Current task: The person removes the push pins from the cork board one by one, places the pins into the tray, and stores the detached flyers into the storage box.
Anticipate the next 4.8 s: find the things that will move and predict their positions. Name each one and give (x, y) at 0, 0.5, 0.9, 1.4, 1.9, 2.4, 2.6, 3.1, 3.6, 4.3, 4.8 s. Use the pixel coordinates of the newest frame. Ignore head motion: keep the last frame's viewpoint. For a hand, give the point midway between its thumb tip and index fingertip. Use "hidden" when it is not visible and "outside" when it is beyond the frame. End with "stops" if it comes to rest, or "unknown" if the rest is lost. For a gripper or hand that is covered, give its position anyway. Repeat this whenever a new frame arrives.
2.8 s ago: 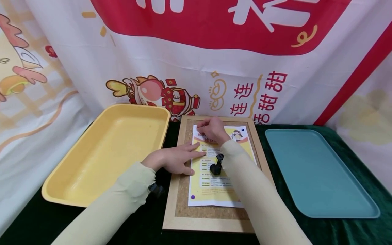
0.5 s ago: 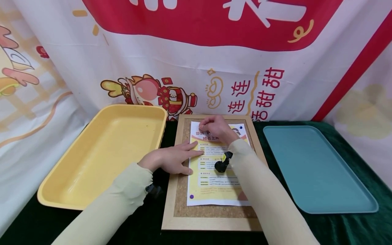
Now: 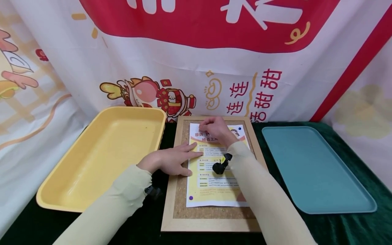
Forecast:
red push pin: hidden hidden (212, 127) (223, 125) (233, 126) (241, 125) (245, 124) (256, 125) (264, 126) (271, 129) (273, 134)
right hand: (197, 127) (201, 129) (209, 128) (220, 125) (230, 125) (238, 125) (242, 123) (253, 123) (261, 123) (269, 127) (272, 132)

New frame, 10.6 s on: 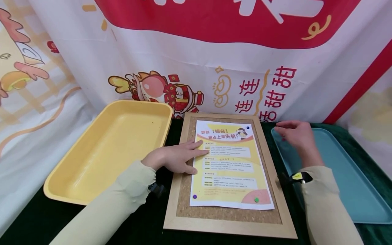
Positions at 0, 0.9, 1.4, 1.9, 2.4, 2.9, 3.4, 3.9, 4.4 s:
right hand: (273, 125) (256, 123) (248, 129) (247, 130) (247, 129) stops

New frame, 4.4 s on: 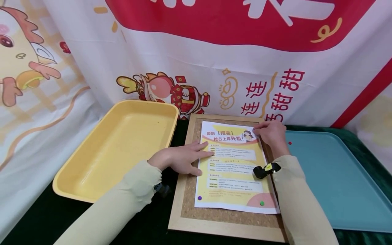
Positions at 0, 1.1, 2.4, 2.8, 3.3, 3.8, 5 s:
blue push pin: hidden hidden (257, 133) (258, 132) (263, 130) (268, 128) hidden
right hand: (251, 129) (252, 131) (253, 133) (254, 132) (260, 129) (265, 128) (283, 126)

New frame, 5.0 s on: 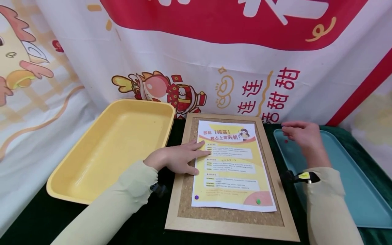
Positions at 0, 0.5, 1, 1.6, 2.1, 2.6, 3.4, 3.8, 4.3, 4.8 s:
right hand: (279, 124) (281, 124) (284, 125) (289, 134) (290, 137) stops

